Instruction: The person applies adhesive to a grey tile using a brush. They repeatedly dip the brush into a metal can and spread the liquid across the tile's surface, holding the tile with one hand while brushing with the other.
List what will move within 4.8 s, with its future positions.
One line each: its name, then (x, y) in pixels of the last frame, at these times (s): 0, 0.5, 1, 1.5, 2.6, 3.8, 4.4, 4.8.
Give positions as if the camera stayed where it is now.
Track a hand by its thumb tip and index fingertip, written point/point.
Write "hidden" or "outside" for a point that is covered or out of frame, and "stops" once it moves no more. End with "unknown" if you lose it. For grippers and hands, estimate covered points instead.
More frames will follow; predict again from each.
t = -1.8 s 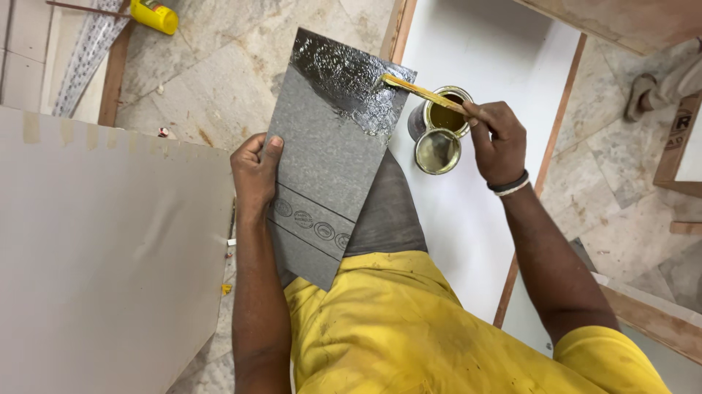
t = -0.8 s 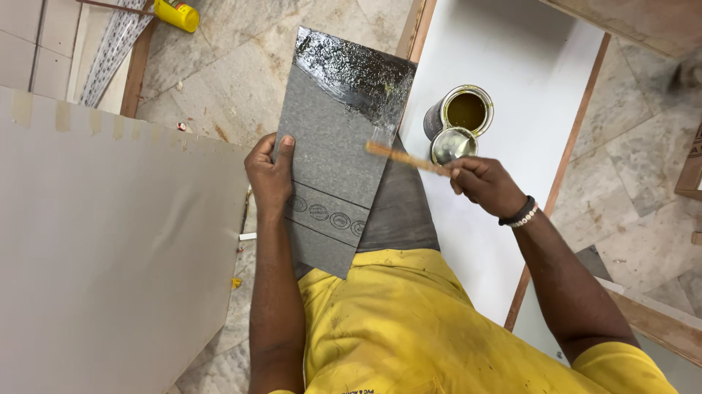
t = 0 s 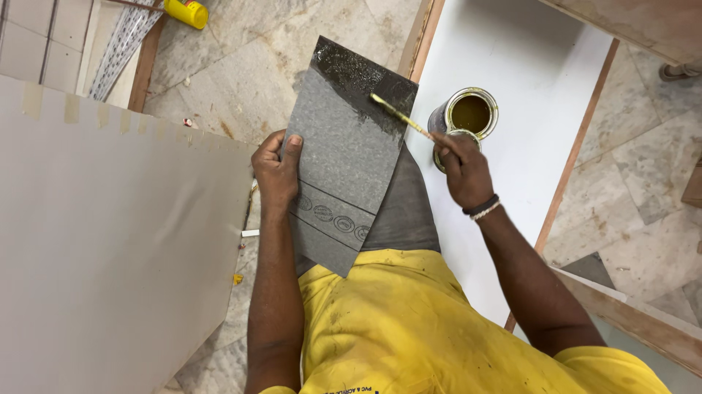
grey rectangular tile: (348, 153) (349, 145) (331, 149) (330, 153) (365, 167) (382, 148) stops
wooden stick brush: (406, 119) (421, 85) (399, 102) (364, 158) (493, 133) (507, 132) (496, 130) (501, 123)
left hand: (299, 135)/(301, 133) (299, 135)/(298, 134) (282, 142)/(283, 140) (284, 141)/(284, 138) (337, 171)/(338, 163) (357, 159)/(358, 154) stops
right hand: (446, 148)/(435, 133) (453, 125)/(447, 110) (441, 142)/(430, 127) (402, 182)/(391, 165) (511, 134)/(508, 130) (527, 162)/(505, 165) (512, 157)/(497, 163) (513, 152)/(494, 155)

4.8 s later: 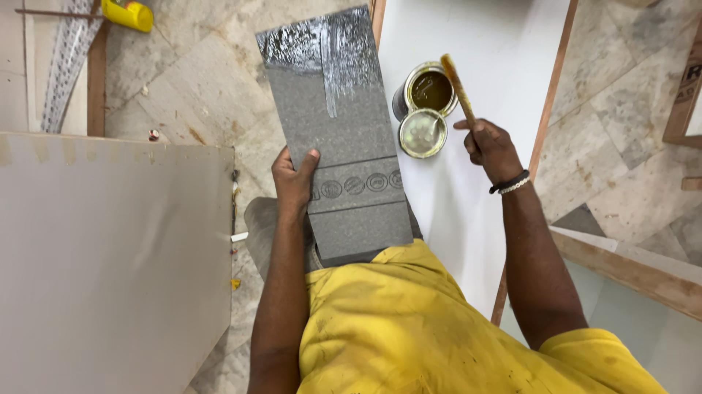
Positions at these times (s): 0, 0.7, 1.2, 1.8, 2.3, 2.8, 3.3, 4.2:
grey rectangular tile: (339, 136) (345, 142) (347, 129) (350, 128) (354, 127) (363, 135) (356, 140) (359, 141)
wooden stick brush: (460, 93) (409, 93) (387, 102) (389, 60) (386, 115) (417, 98) (435, 84) (410, 112)
left hand: (314, 151)/(313, 146) (316, 149)/(319, 144) (319, 149)/(321, 143) (322, 153)/(323, 144) (324, 147)/(325, 141) (328, 152)/(331, 140) (323, 149)/(326, 147) (326, 159)/(327, 157)
right hand: (475, 122)/(457, 127) (436, 117)/(431, 103) (424, 125)/(415, 111) (437, 79)/(426, 70) (434, 121)/(422, 114) (455, 130)/(446, 126) (462, 113)/(460, 104) (450, 124)/(441, 119)

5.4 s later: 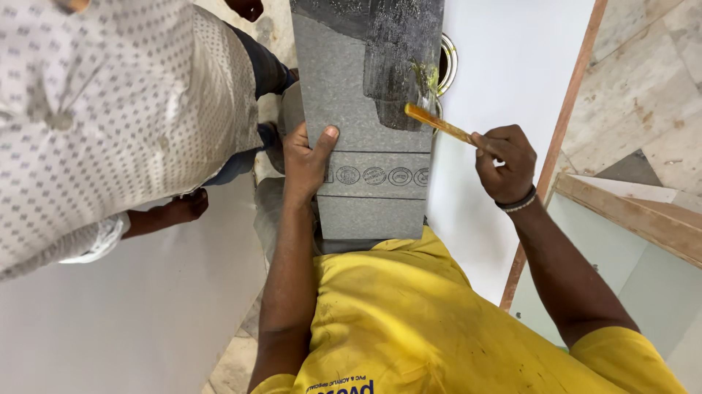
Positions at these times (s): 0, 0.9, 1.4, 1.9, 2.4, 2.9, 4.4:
grey rectangular tile: (369, 109) (369, 111) (366, 110) (369, 109) (379, 110) (373, 105) (331, 111)
wooden stick brush: (444, 126) (427, 119) (445, 145) (438, 99) (458, 85) (439, 59) (509, 79)
left hand: (333, 128)/(336, 128) (332, 126)/(335, 125) (330, 126)/(333, 124) (333, 129)/(338, 127) (340, 131)/(345, 130) (339, 125)/(342, 123) (314, 146)/(303, 128)
right hand: (481, 142)/(476, 134) (470, 134)/(460, 124) (481, 157)/(475, 146) (480, 123)/(471, 111) (491, 118)/(488, 106) (481, 90)/(474, 75) (538, 108)/(523, 110)

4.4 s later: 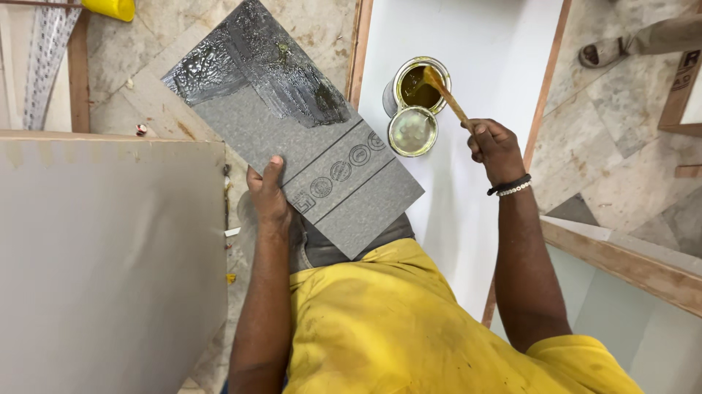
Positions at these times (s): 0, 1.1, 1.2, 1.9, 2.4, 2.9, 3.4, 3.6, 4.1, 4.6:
grey rectangular tile: (294, 129) (313, 123) (314, 120) (321, 119) (306, 124) (306, 126) (302, 117) (311, 118) (328, 136) (329, 131)
wooden stick brush: (451, 102) (438, 90) (443, 90) (420, 84) (306, 97) (315, 110) (335, 99) (351, 49) (359, 60) (366, 70)
left hand: (278, 161)/(269, 146) (289, 156)/(280, 138) (287, 153)/(283, 137) (290, 144)/(303, 139) (292, 147)/(300, 133) (290, 149)/(298, 134) (283, 144)/(295, 137) (283, 144)/(292, 133) (285, 144)/(298, 139) (294, 140)/(302, 136)
right hand: (477, 126)/(465, 128) (460, 120)/(444, 124) (463, 119)/(444, 125) (444, 121)/(436, 98) (347, 141)/(333, 126) (348, 151)/(340, 134) (371, 140)/(365, 128) (390, 87)/(386, 77) (382, 62)/(385, 66) (383, 87)/(372, 75)

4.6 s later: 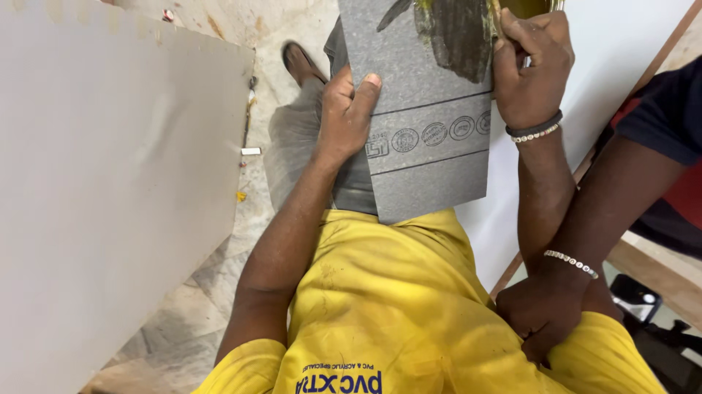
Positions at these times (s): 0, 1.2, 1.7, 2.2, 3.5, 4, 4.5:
grey rectangular tile: (420, 79) (400, 76) (401, 85) (403, 82) (388, 70) (422, 68) (427, 47)
wooden stick brush: (496, 11) (432, 18) (427, 36) (371, 45) (361, 4) hidden hidden
left hand: (373, 77)/(381, 76) (362, 83)/(368, 73) (361, 90)/(367, 82) (366, 88)/(372, 78) (357, 90)/(357, 74) (401, 64)/(388, 42) (423, 63)/(410, 40)
right hand: (506, 42)/(503, 19) (450, 68)/(449, 45) (440, 71)/(437, 45) (398, 88)/(392, 60) (396, 45)/(383, 25) unknown

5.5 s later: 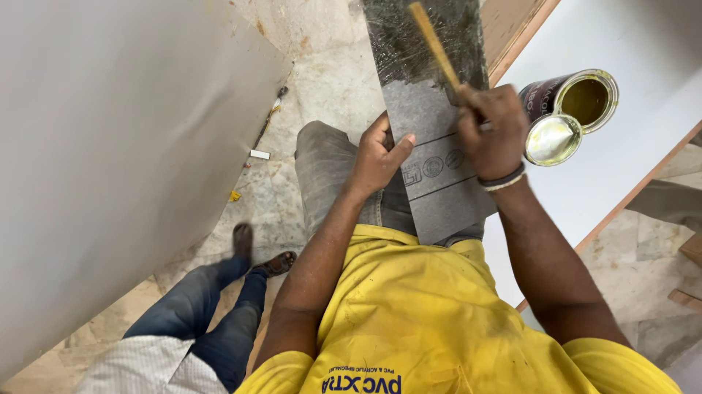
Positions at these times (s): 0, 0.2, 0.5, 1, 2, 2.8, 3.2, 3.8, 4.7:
grey rectangular tile: (437, 104) (440, 103) (434, 112) (449, 110) (455, 118) (450, 124) (438, 123) (437, 130) (411, 121)
wooden stick brush: (438, 50) (469, 46) (428, 58) (450, 77) (432, 89) (481, 106) (476, 164) (451, 88) (445, 93)
left hand: (409, 135)/(410, 120) (411, 137)/(413, 123) (412, 137)/(414, 121) (417, 144)/(420, 113) (419, 140)/(426, 112) (402, 132)/(416, 114) (388, 124)/(402, 109) (400, 129)/(413, 114) (365, 119)/(377, 100)
right hand: (466, 106)/(465, 91) (483, 94)/(483, 74) (460, 105)/(455, 84) (467, 132)/(467, 110) (447, 143)/(448, 119) (506, 152)/(505, 135) (524, 186)/(518, 170) (469, 134)/(466, 118) (470, 140)/(466, 123)

